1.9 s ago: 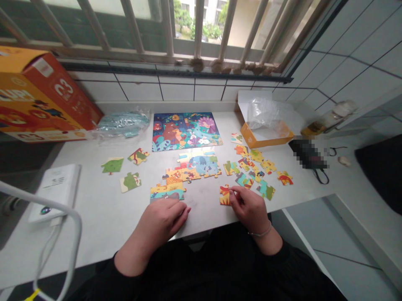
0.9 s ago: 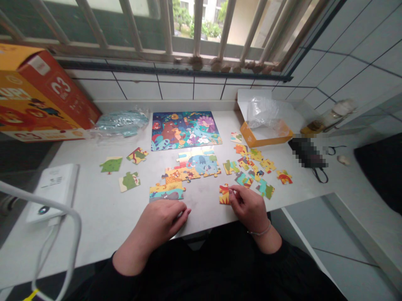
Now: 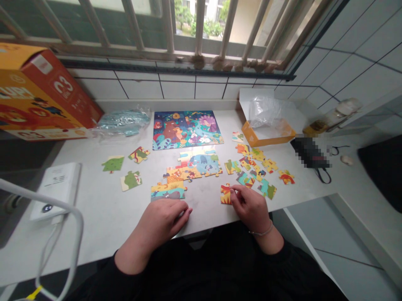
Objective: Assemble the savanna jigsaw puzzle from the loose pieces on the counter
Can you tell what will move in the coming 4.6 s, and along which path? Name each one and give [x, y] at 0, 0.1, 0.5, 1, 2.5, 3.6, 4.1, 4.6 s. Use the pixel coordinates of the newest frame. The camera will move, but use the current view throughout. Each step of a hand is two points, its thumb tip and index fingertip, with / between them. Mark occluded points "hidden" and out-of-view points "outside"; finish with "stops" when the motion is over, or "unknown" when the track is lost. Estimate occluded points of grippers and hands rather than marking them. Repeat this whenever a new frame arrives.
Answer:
right hand: [232, 192]/[229, 191] [232, 192]/[230, 191] [232, 191]/[229, 191] [232, 191]/[230, 191] [233, 191]/[230, 190] [242, 198]/[240, 202] [240, 195]/[235, 191] [238, 195]/[234, 191]

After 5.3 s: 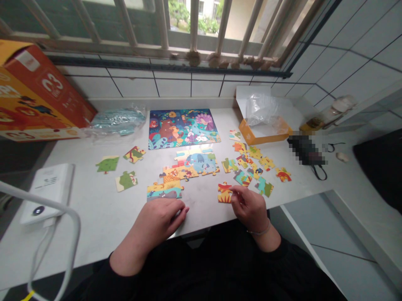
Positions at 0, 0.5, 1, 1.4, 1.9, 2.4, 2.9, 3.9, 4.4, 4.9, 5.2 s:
right hand: [235, 193]/[230, 191] [252, 199]/[250, 197] [243, 203]/[238, 208] [242, 201]/[237, 205] [241, 200]/[235, 203] [240, 199]/[234, 202] stops

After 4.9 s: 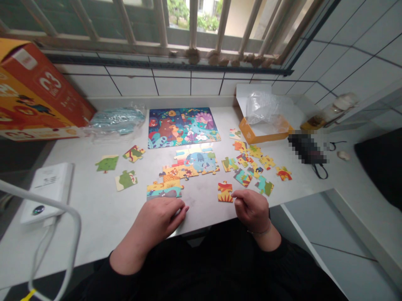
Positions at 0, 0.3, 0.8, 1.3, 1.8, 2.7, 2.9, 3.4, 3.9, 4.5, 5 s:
right hand: [239, 196]/[232, 198] [238, 196]/[232, 199] [238, 196]/[232, 199] [238, 196]/[232, 198] [240, 198]/[234, 202] [216, 216]/[212, 204] [217, 224]/[211, 216] [222, 214]/[217, 201] [280, 180]/[278, 175] [239, 174]/[237, 165] [226, 150]/[233, 137]

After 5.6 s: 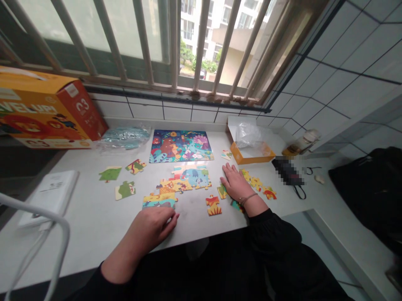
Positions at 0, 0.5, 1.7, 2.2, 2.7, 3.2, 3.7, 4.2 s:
cream puzzle piece with green and red patches: [227, 155] [227, 155] [200, 194] [189, 216] [189, 216] [185, 216] [184, 218] [161, 175]
left hand: [174, 215]/[169, 223] [175, 214]/[170, 222] [179, 218]/[177, 214] [175, 216]/[184, 211] [182, 219]/[183, 220] [179, 210]/[172, 224] [183, 217]/[185, 209] [160, 172]/[161, 168]
right hand: [222, 178]/[222, 167] [230, 168]/[227, 162] [203, 202]/[208, 187] [196, 215]/[195, 201] [199, 218]/[198, 219] [197, 219]/[195, 215] [189, 231]/[194, 226] [192, 226]/[195, 224]

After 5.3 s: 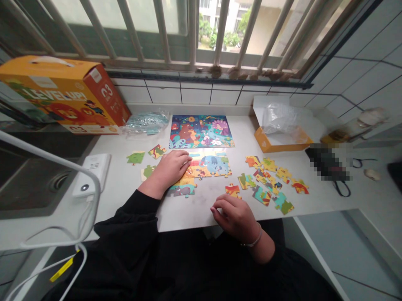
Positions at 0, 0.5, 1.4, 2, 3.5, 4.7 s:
left hand: [190, 163]/[192, 162] [186, 161]/[187, 162] [169, 158]/[168, 158] [164, 159]/[162, 159] [157, 157]/[155, 158] [163, 156]/[154, 151]
right hand: [213, 209]/[214, 212] [223, 201]/[223, 204] [278, 190]/[282, 185] [291, 181]/[291, 177] [303, 189]/[312, 187] [303, 190]/[309, 194]

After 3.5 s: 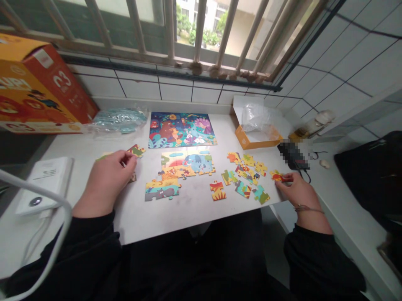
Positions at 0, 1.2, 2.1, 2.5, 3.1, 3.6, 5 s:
cream puzzle piece with green foliage: [133, 177] [133, 177] [133, 177] [133, 177] [133, 177] [133, 177] [142, 166]
left hand: [135, 159]/[133, 160] [142, 158]/[131, 152] [132, 152]/[128, 149] [140, 158]/[132, 148] [107, 153]/[105, 149] [118, 164]/[103, 160] [143, 172]/[138, 163]

